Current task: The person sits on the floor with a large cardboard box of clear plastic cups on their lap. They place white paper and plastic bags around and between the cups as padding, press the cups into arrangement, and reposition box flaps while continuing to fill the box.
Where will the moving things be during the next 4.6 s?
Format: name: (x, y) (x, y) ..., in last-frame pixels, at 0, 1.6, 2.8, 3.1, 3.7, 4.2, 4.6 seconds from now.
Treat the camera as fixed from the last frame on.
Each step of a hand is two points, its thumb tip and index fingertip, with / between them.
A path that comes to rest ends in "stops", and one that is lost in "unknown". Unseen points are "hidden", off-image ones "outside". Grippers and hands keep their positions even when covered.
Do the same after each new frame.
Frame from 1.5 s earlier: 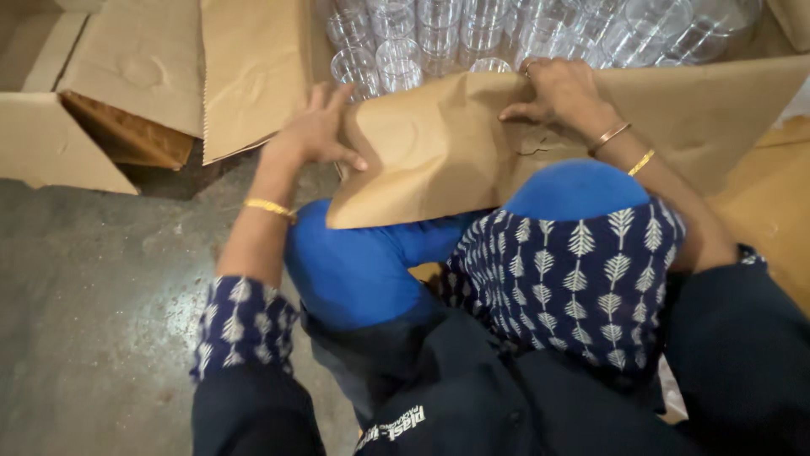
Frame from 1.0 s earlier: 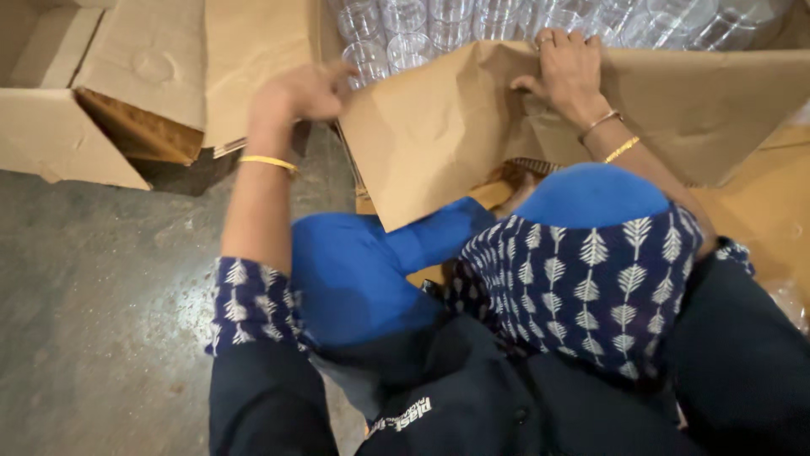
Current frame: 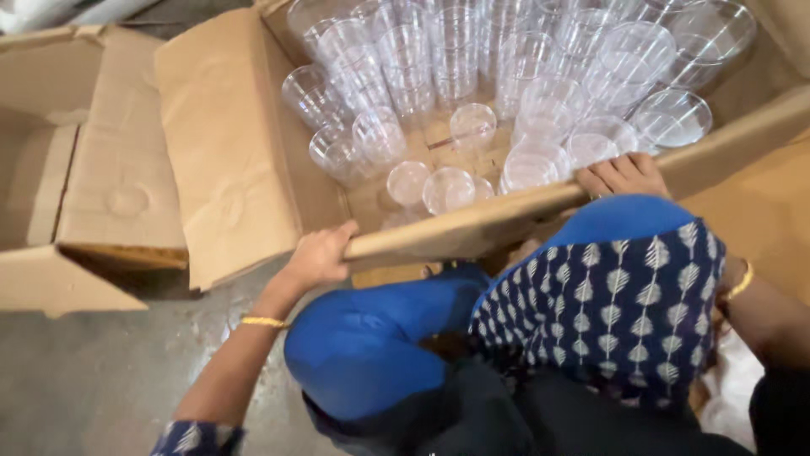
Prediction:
large cardboard box of cups: (487, 114) (504, 134) stops
flat stack of white plastic bags: hidden (692, 340) (740, 326) (745, 314) (751, 294) (735, 298) (750, 315)
left hand: (348, 263)/(351, 236) (295, 238)/(290, 226) (729, 315)/(726, 305) (728, 300)/(726, 297) (729, 288)/(724, 282) (717, 316)/(763, 305) (719, 327)/(739, 320)
right hand: (569, 210)/(579, 173) (735, 357)/(741, 355) (763, 325)/(762, 326) (763, 320)/(781, 321) (739, 311)/(744, 312) (803, 336)/(794, 340) outside

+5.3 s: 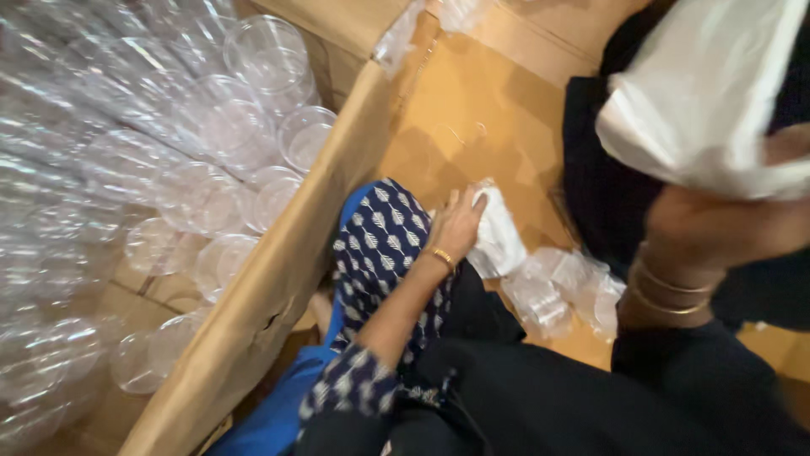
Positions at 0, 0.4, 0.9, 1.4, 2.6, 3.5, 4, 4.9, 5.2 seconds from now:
small bunch of white plastic bags: (702, 101) (381, 241) (378, 266) (346, 301) (305, 278) (350, 259) (358, 266) (358, 275) (354, 286)
left hand: (472, 219)/(483, 197) (386, 284)/(375, 257) (336, 287)/(339, 263) (308, 345)/(301, 301) (249, 306)/(223, 291) (341, 346)/(274, 311) (324, 330)/(318, 318) (344, 323)/(329, 325) (314, 327)/(313, 324)
right hand: (716, 160)/(730, 141) (386, 362)/(368, 361) (512, 442)/(413, 390) (418, 262)/(412, 209) (334, 272)/(335, 267) (394, 279)/(352, 276) (409, 276)/(373, 284) (352, 256)/(335, 257) (320, 261)/(320, 268)

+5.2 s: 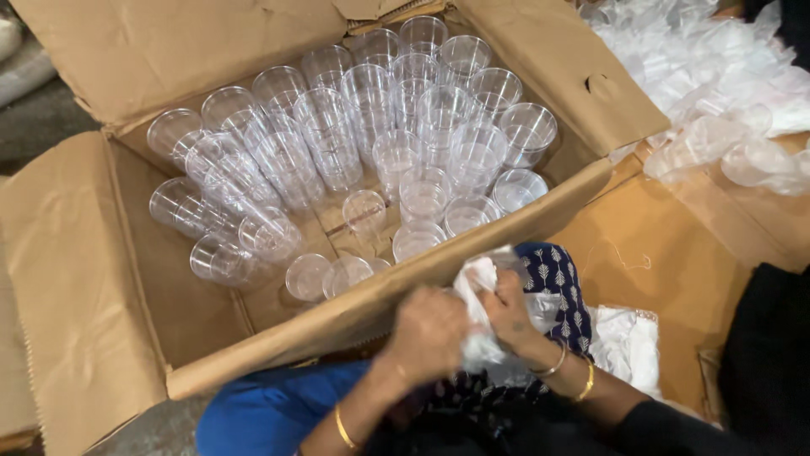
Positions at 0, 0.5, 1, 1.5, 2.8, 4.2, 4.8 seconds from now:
small bunch of white plastic bags: (496, 317) (488, 299) (509, 270) (514, 264) (512, 268) (520, 292) (584, 219)
thin translucent plastic bag: hidden hidden hidden hidden (481, 278) (466, 310) (481, 183)
left hand: (460, 323)/(462, 319) (440, 304)/(429, 304) (462, 283)/(451, 270) (465, 256)/(464, 261) (463, 270)/(470, 272) (418, 281)/(419, 276) (447, 179)/(445, 168)
right hand: (472, 286)/(467, 291) (466, 287)/(462, 266) (496, 257)/(501, 243) (506, 248)/(525, 234) (513, 240)/(502, 246) (520, 298)/(507, 294) (531, 187)/(535, 199)

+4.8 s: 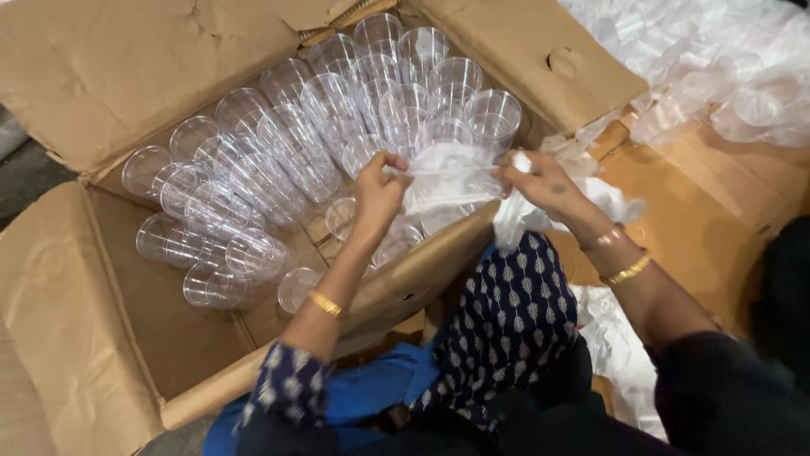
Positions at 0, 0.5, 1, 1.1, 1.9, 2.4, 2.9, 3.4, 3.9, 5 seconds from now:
small bunch of white plastic bags: (557, 203) (543, 178) (524, 143) (526, 175) (524, 193) (611, 264) (531, 194) (730, 111) (539, 183) (528, 204)
thin translucent plastic bag: (449, 180) (456, 152) (448, 95) (449, 143) (443, 162) (481, 249) (445, 173) (534, 247) (469, 181) (446, 167)
left hand: (415, 180)/(412, 169) (423, 144)/(421, 137) (411, 92)/(412, 89) (414, 136)/(414, 126) (404, 157)/(406, 151) (419, 248)/(440, 242) (402, 190)/(408, 176) (481, 316)/(479, 332) (454, 153)/(462, 142) (418, 143)/(407, 142)
right hand: (500, 176)/(507, 188) (501, 136)/(506, 133) (508, 79)/(505, 72) (486, 119)/(477, 109) (491, 141)/(488, 137) (592, 226)/(556, 232) (511, 142)/(499, 128) (639, 228)/(631, 224) (525, 131)/(520, 121) (480, 148)/(490, 143)

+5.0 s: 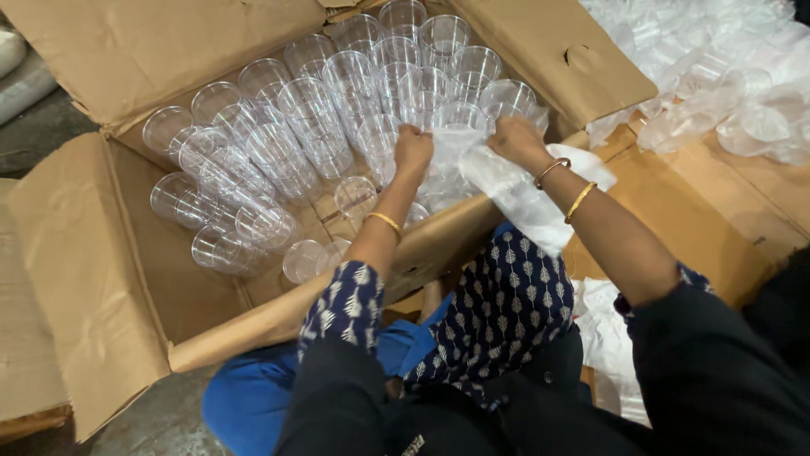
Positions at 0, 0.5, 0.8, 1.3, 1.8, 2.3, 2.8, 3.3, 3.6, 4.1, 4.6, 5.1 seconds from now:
small bunch of white plastic bags: (532, 196) (536, 176) (538, 179) (646, 237) (608, 218) (536, 260) (534, 240) (539, 246) (519, 248) (509, 260) (516, 234) (515, 232)
thin translucent plastic bag: (456, 155) (470, 128) (487, 143) (576, 220) (694, 128) hidden hidden hidden hidden hidden hidden hidden
clear plastic cup: (458, 133) (470, 119) (483, 138) (557, 225) (697, 126) hidden hidden hidden hidden hidden hidden hidden
clear plastic cup: (403, 222) (403, 222) (403, 222) (403, 222) (404, 226) (404, 201) (470, 182) (460, 179) stops
left hand: (430, 128)/(420, 127) (436, 113)/(440, 97) (446, 148)/(471, 110) (491, 254)/(501, 209) (409, 227)/(388, 205) (403, 203)/(388, 177) (491, 198)/(480, 172) (517, 239)/(507, 214) (481, 210)/(479, 204) (481, 218)/(476, 213) (493, 240)/(493, 232) (475, 243)/(470, 221)
right hand: (490, 138)/(500, 134) (514, 103)/(513, 104) (536, 120)/(532, 122) (658, 175)/(655, 175) (623, 152)/(621, 154) (548, 210)/(557, 183) (535, 199)/(539, 191) (548, 204)/(541, 199) (527, 204)/(524, 202) (522, 226)/(518, 206) (510, 214)/(514, 210) (525, 208)/(522, 211)

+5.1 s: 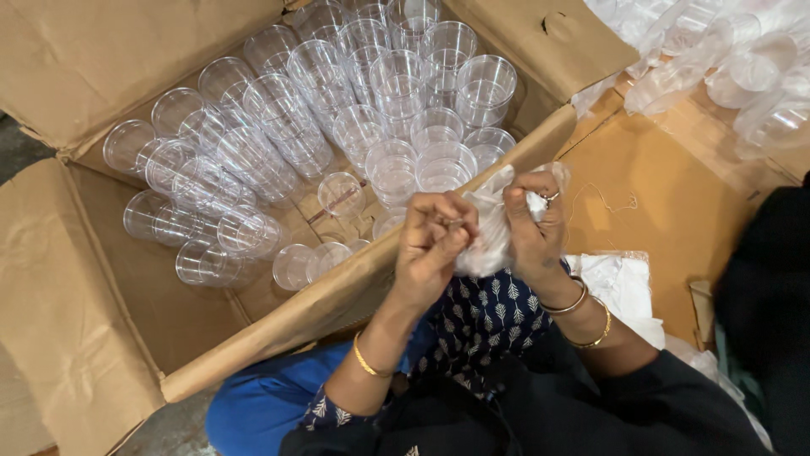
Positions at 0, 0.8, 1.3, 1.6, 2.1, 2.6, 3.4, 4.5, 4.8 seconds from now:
small bunch of white plastic bags: (506, 218) (509, 227) (604, 235) (626, 252) (578, 65) (543, 60) (564, 80) (517, 157) (496, 157)
thin translucent plastic bag: hidden (473, 237) (482, 321) (527, 341) (427, 100) (438, 143) (417, 129) (419, 178) (438, 199)
clear plastic cup: (445, 168) (445, 168) (445, 168) (445, 168) (445, 168) (445, 168) (407, 116) (400, 183) (409, 229)
left hand: (466, 235)/(459, 212) (450, 221)/(456, 228) (448, 325)/(440, 298) (433, 365)/(437, 344) (386, 134)/(397, 125) (412, 195)/(416, 169) (409, 163)/(388, 134) (379, 187)/(389, 171) (365, 211)/(409, 182)
right hand: (514, 190)/(512, 193) (519, 195)/(512, 205) (543, 320)/(548, 312) (684, 377)/(669, 364) (475, 106)/(472, 93) (489, 146)/(478, 141) (482, 154)/(475, 145) (479, 177)/(484, 169) (484, 156)/(499, 155)

